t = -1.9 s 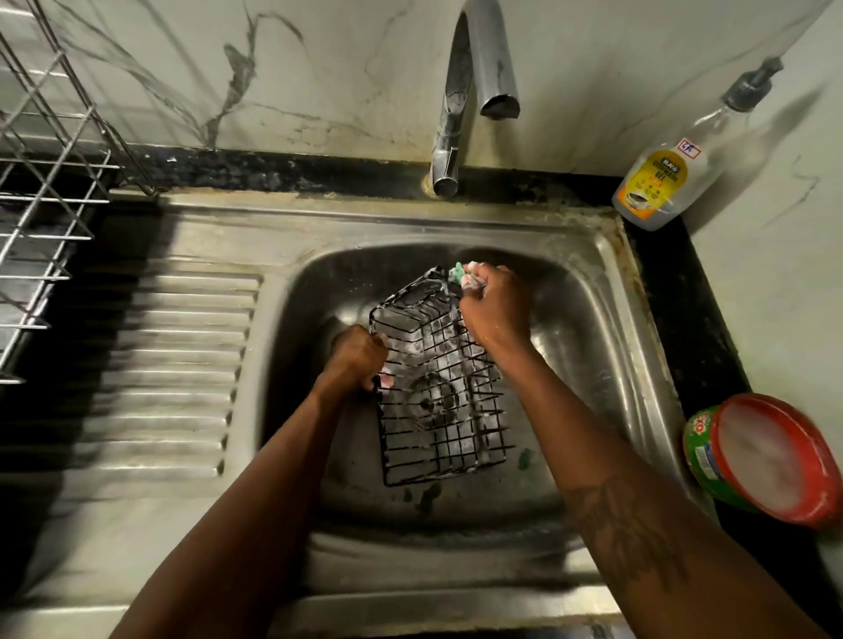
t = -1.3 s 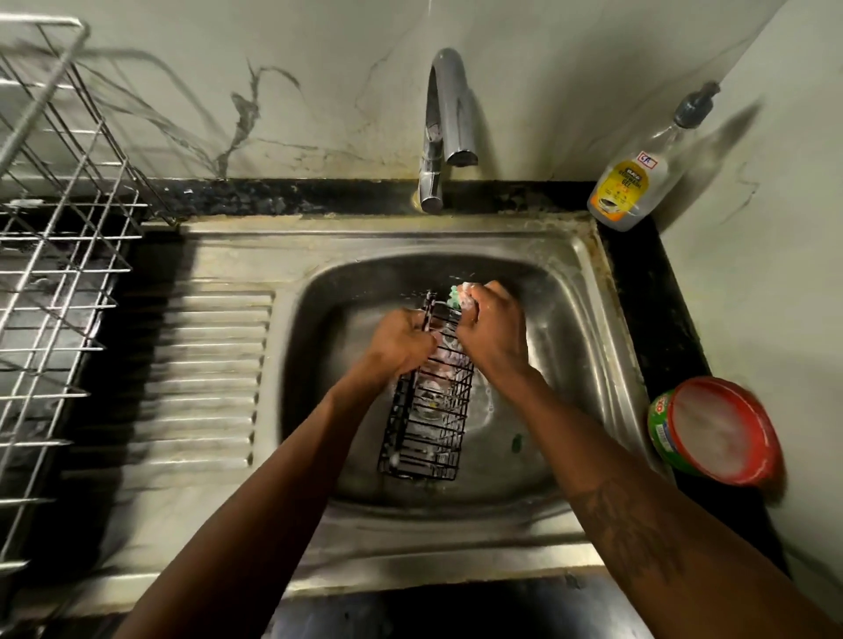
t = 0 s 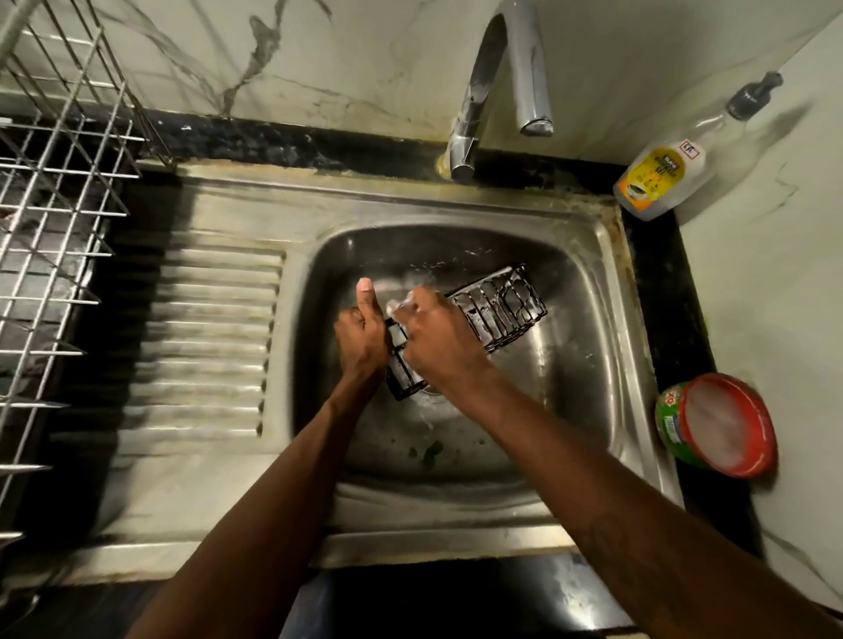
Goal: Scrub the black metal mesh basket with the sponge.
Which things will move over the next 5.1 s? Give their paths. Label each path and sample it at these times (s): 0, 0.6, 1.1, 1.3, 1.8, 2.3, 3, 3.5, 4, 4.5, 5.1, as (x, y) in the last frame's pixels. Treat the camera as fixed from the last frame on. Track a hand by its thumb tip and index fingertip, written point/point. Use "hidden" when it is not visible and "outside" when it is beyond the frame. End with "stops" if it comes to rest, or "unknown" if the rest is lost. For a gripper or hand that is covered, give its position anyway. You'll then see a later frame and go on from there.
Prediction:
black wire mesh basket: (464, 329) (461, 339) (474, 333) (469, 335) (474, 329) (472, 329) (474, 331) (476, 332) (473, 333) (472, 346) (463, 334)
small soapy green sponge: (403, 310) (509, 284) (537, 264) (528, 283) (411, 334) (449, 313) (421, 341) (449, 328) (461, 312) (486, 345) (557, 329)
left hand: (362, 282)/(376, 335) (376, 289)/(390, 332) (381, 289)/(394, 338) (380, 291)/(394, 339) (382, 290)/(391, 339) (384, 292)/(392, 340) (388, 295)/(395, 340) (404, 294)/(395, 343) (410, 299)/(397, 344) (406, 308)/(396, 342) (401, 299)/(387, 334)
right hand: (408, 332)/(400, 318) (516, 302)/(495, 285) (547, 283)/(528, 264) (536, 301)/(525, 277) (426, 349)/(409, 330) (459, 311)/(446, 301) (441, 365)/(418, 359) (468, 351)/(439, 342) (482, 325)/(462, 319) (515, 343)/(498, 338) (572, 338)/(562, 326)

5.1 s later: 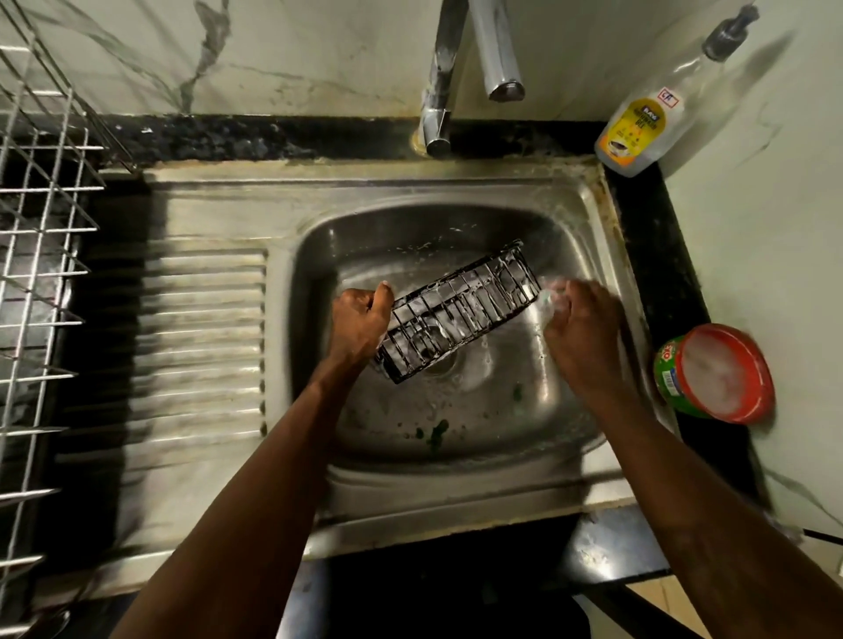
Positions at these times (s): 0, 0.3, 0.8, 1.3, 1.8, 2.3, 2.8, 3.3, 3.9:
black wire mesh basket: (456, 312) (462, 313) (439, 326) (505, 267) (484, 274) (488, 274) (488, 288) (497, 272) (485, 294)
small soapy green sponge: (549, 298) (535, 276) (518, 256) (468, 240) (516, 198) (522, 224) (481, 296) (505, 270) (514, 230)
left hand: (390, 285)/(380, 321) (436, 264)/(420, 303) (498, 242)/(476, 289) (423, 220)/(454, 271) (421, 218)/(441, 268) (427, 222)/(443, 276) (435, 224)/(444, 286) (434, 212)/(445, 274) (481, 190)/(470, 253)
right hand: (565, 305)/(554, 294) (534, 282)/(530, 268) (519, 245)/(512, 237) (479, 234)/(464, 227) (537, 203)/(527, 204) (541, 257)/(518, 242) (504, 300)/(482, 293) (532, 290)/(510, 276) (512, 245)/(509, 234)

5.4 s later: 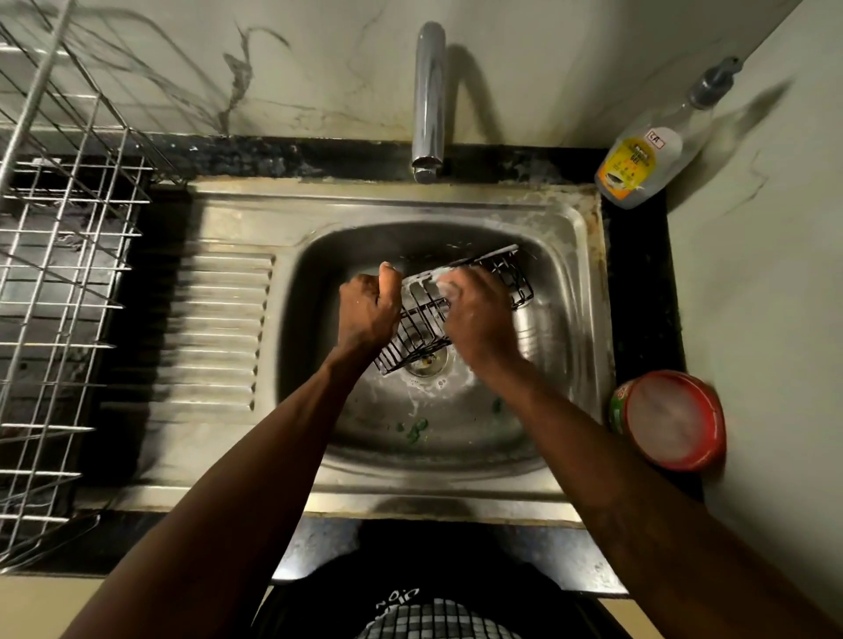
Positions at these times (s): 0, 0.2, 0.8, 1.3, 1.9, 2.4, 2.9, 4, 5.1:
black wire mesh basket: (448, 308) (446, 308) (444, 310) (444, 310) (432, 311) (430, 317) (437, 292) (427, 279) (400, 322)
small soapy green sponge: (447, 286) (450, 291) (432, 309) (461, 294) (484, 261) (502, 278) (491, 246) (441, 238) (394, 298)
left hand: (388, 266)/(387, 311) (387, 269)/(383, 315) (379, 271)/(373, 313) (377, 268)/(373, 311) (367, 272)/(360, 322) (396, 276)/(378, 309) (435, 220)/(433, 267) (374, 228)/(381, 273) (307, 276)/(313, 317)
right hand: (463, 296)/(450, 282) (469, 299)/(455, 286) (456, 319)/(438, 306) (465, 320)/(455, 300) (507, 274)/(502, 255) (505, 297)/(497, 280) (514, 245)/(504, 236) (458, 231)/(437, 230) (400, 299)/(395, 284)

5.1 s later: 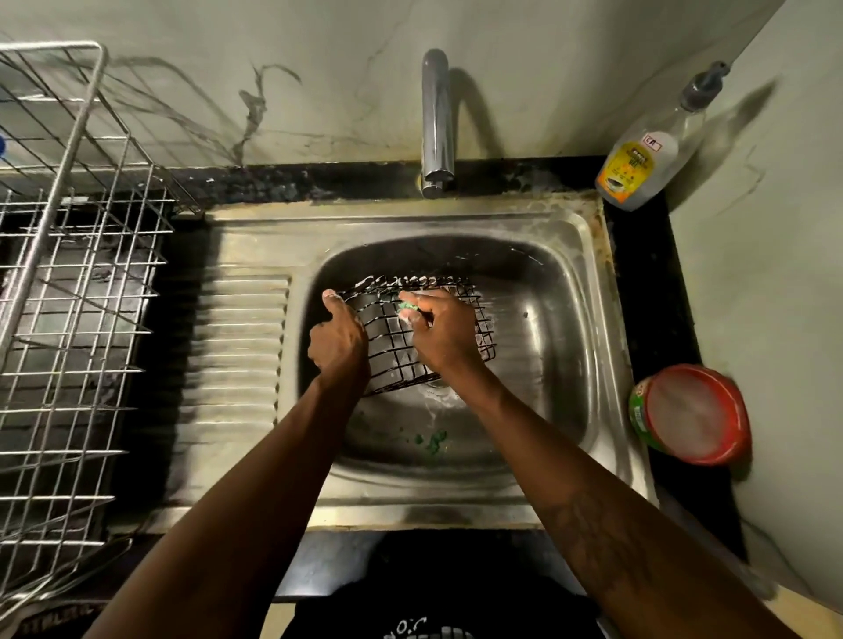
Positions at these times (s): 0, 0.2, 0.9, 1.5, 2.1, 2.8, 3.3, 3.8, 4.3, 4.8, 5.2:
small soapy green sponge: (408, 310) (442, 294) (405, 282) (399, 288) (393, 300) (398, 308) (403, 316) (441, 320) (494, 325) (463, 329) (403, 369)
right hand: (415, 310)/(409, 296) (438, 291)/(432, 278) (418, 282)/(404, 276) (411, 289)/(404, 283) (403, 297)/(396, 292) (421, 308)/(411, 302) (415, 315)/(406, 313) (438, 323)/(428, 321) (502, 332)/(492, 324) (466, 330)/(458, 323) (420, 364)/(409, 361)

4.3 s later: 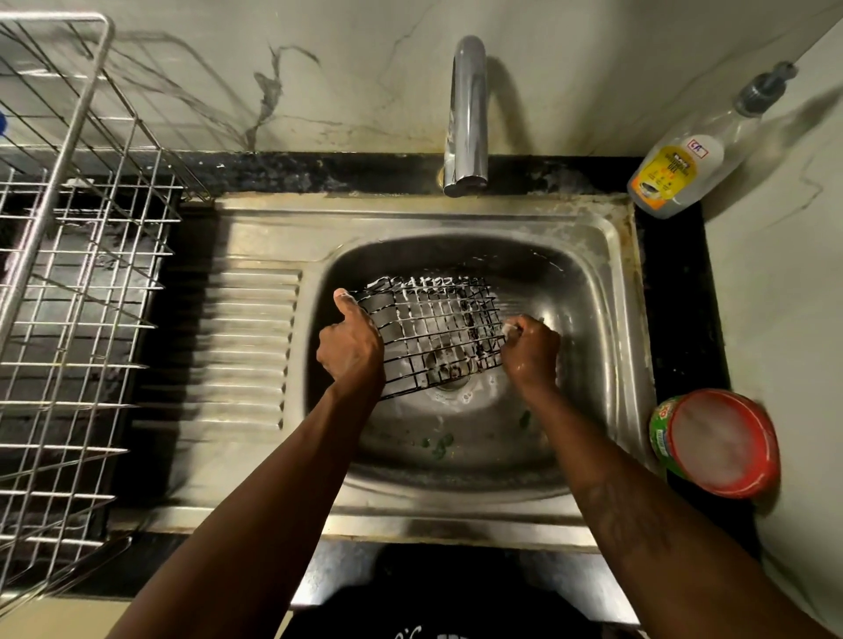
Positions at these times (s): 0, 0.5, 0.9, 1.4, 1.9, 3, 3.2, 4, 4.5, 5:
black wire mesh basket: (428, 333) (428, 336) (425, 339) (424, 339) (423, 335) (426, 329) (424, 334) (422, 337) (421, 336) (444, 357)
small soapy green sponge: (510, 331) (478, 336) (415, 376) (457, 368) (508, 335) (402, 298) (418, 342) (416, 282) (452, 322) (477, 358)
left hand: (336, 291)/(342, 333) (333, 293)/(342, 335) (328, 304)/(336, 346) (327, 303)/(332, 345) (329, 301)/(336, 343) (332, 286)/(340, 329) (329, 295)/(336, 337) (327, 300)/(330, 343) (329, 297)/(332, 340) (354, 318)/(350, 362)
right hand: (518, 339)/(508, 330) (482, 337)/(473, 329) (433, 372)/(422, 368) (464, 368)/(454, 361) (504, 341)/(497, 327) (421, 292)/(401, 292) (433, 336)/(416, 338) (430, 279)/(415, 272) (457, 315)/(446, 307) (489, 366)/(478, 360)

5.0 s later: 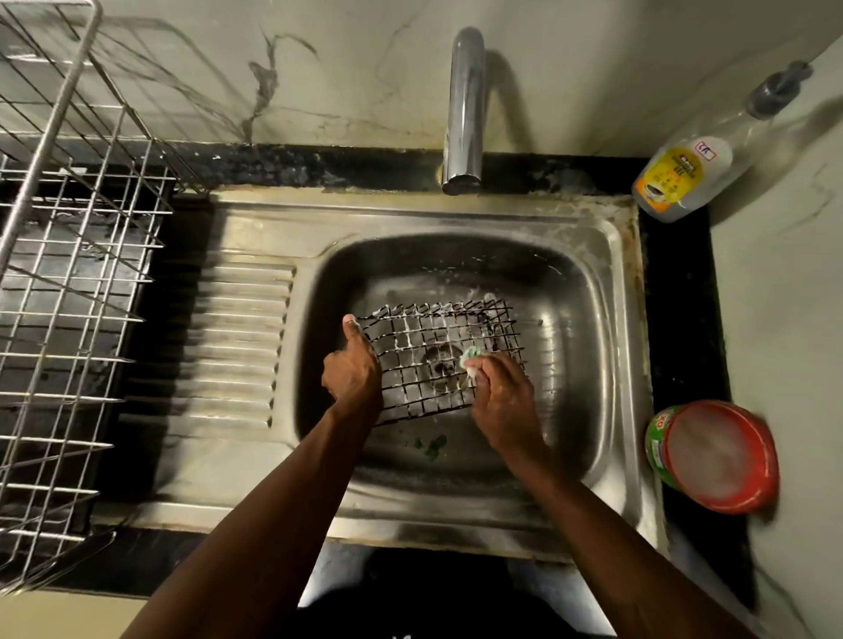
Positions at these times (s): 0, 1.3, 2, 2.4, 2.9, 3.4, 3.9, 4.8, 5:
black wire mesh basket: (439, 358) (423, 341) (425, 345) (428, 350) (431, 346) (435, 341) (439, 339) (439, 324) (447, 321)
small soapy green sponge: (472, 360) (462, 282) (494, 320) (487, 284) (528, 369) (469, 362) (386, 337) (497, 336) (522, 337)
left hand: (347, 316)/(344, 361) (328, 300)/(328, 340) (330, 304)/(328, 344) (333, 306)/(335, 348) (335, 308)/(334, 346) (338, 315)/(345, 354) (339, 313)/(351, 350) (434, 276)/(426, 288) (496, 283)/(487, 296)
right hand: (483, 369)/(472, 362) (475, 289)/(464, 289) (509, 328)/(499, 321) (498, 294)/(490, 293) (523, 386)/(522, 379) (478, 368)/(469, 360) (407, 332)/(398, 325) (505, 325)/(494, 334) (527, 352)/(521, 338)

